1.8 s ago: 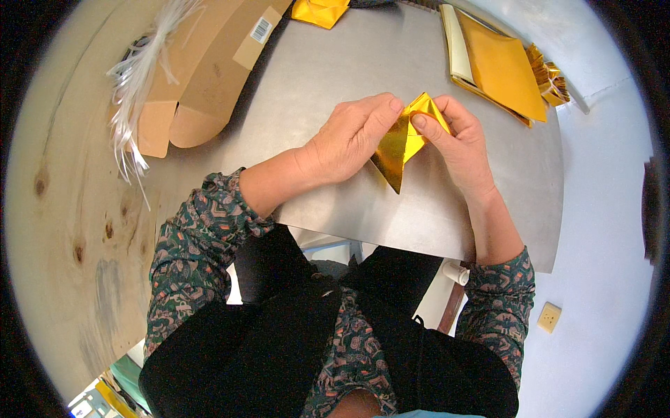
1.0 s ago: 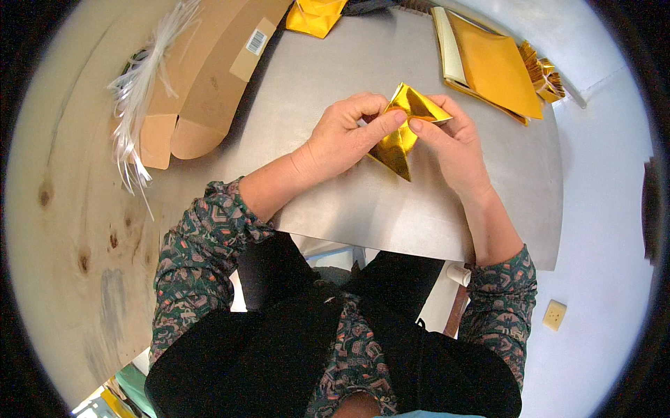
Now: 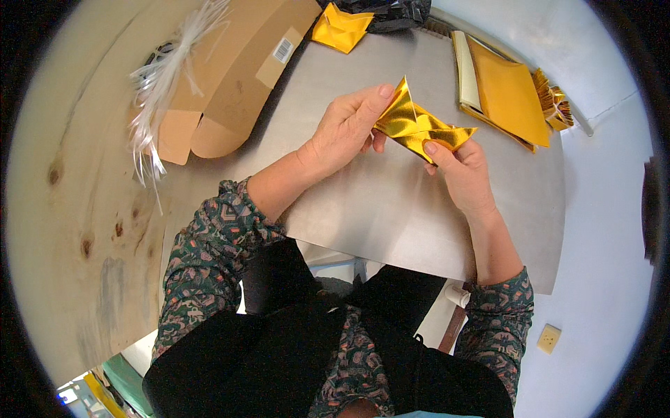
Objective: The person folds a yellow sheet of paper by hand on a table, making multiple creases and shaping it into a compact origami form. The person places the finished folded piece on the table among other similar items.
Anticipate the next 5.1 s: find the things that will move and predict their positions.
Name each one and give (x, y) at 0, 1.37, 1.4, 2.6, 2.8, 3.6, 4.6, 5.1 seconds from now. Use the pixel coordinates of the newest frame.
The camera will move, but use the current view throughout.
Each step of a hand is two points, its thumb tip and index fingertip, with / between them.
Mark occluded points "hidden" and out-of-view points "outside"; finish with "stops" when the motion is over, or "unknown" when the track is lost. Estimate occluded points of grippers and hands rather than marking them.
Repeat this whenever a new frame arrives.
folded gold foil paper: (418, 126) (412, 130) (412, 130) (408, 138) (403, 131) (409, 138) (379, 166) (389, 169)
left hand: (395, 94)/(402, 119) (395, 97)/(390, 123) (394, 98)/(389, 123) (403, 117)/(392, 129) (403, 114)/(394, 123) (408, 134)/(400, 131) (346, 170)/(356, 150) (352, 192)/(371, 153)
right hand: (426, 142)/(419, 138) (417, 147)/(413, 145) (417, 146)/(413, 145) (412, 147)/(410, 148) (416, 139)/(411, 140) (438, 125)/(421, 132) (401, 163)/(400, 143) (414, 211)/(409, 176)

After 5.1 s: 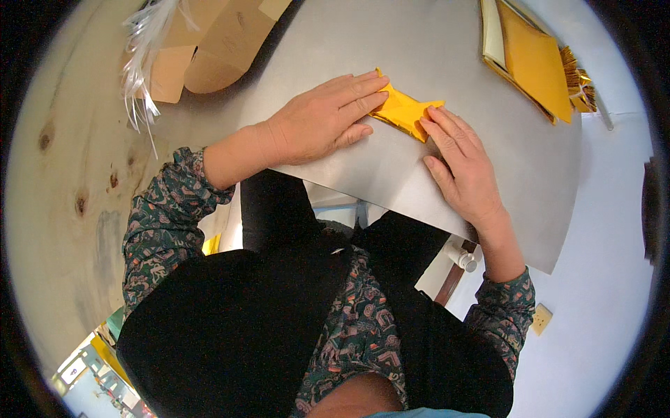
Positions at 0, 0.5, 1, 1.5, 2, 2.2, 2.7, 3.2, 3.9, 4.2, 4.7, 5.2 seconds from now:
folded gold foil paper: (404, 111) (388, 110) (377, 109) (396, 105) (415, 73) (415, 99) (434, 85) (437, 101) (431, 115) (428, 118) (430, 109) (426, 104)
left hand: (362, 131)/(386, 92) (356, 130)/(382, 101) (354, 116)/(362, 90) (366, 87)/(366, 66) (417, 79)/(423, 62) (401, 94)/(418, 85) (431, 90)/(444, 67) (437, 99)/(446, 83) (441, 106)/(436, 103) (435, 125)/(434, 107) (426, 107)/(430, 90) (430, 101)/(433, 88)
right hand: (428, 159)/(426, 120) (405, 153)/(391, 124) (405, 151)/(385, 131) (404, 132)/(409, 93) (402, 99)/(433, 46) (452, 88)/(463, 47) (459, 110)/(471, 67) (461, 115)/(467, 85) (457, 116)/(460, 95) (455, 120)/(455, 92) (451, 111)/(453, 92) (450, 107)/(455, 93)

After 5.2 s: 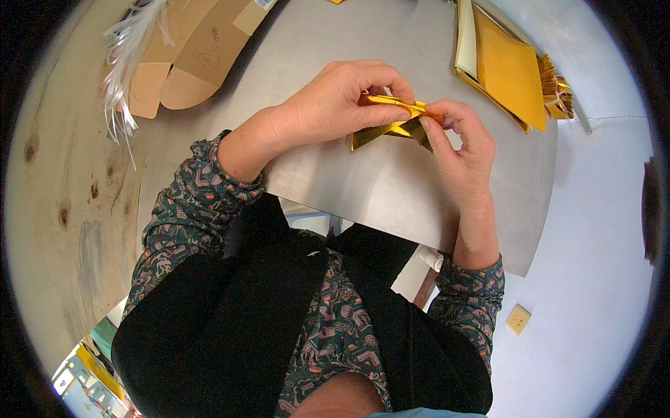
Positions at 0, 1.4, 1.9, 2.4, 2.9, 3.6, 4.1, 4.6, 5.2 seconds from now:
folded gold foil paper: (398, 119) (396, 137) (398, 138) (400, 135) (397, 137) (400, 141) (406, 143) (412, 44) (415, 52)
left hand: (402, 117)/(405, 103) (407, 119)/(393, 114) (409, 121)/(395, 114) (408, 119)/(402, 103) (408, 118)/(398, 122) (410, 124)/(389, 125) (414, 128)/(391, 135) (391, 27)/(406, 47) (391, 42)/(407, 59)
right hand: (422, 121)/(427, 107) (417, 121)/(416, 113) (419, 115)/(416, 118) (419, 110)/(416, 116) (420, 111)/(417, 119) (426, 101)/(425, 109) (433, 103)/(426, 107) (409, 86)/(402, 83) (407, 83)/(402, 80)

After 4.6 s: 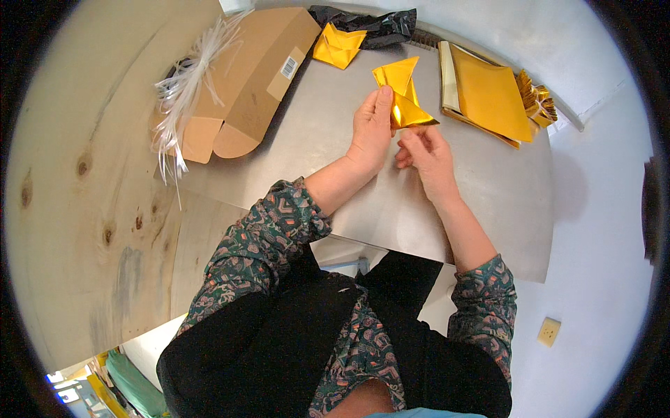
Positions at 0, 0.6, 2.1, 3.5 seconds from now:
folded gold foil paper: (403, 96) (408, 103) (409, 100) (401, 127)
left hand: (385, 85)/(399, 100) (389, 98)/(404, 110) (391, 100)/(408, 106) (389, 116)/(396, 128)
right hand: (408, 132)/(402, 131) (406, 130)/(402, 128) (421, 126)/(419, 131) (447, 122)/(441, 122)

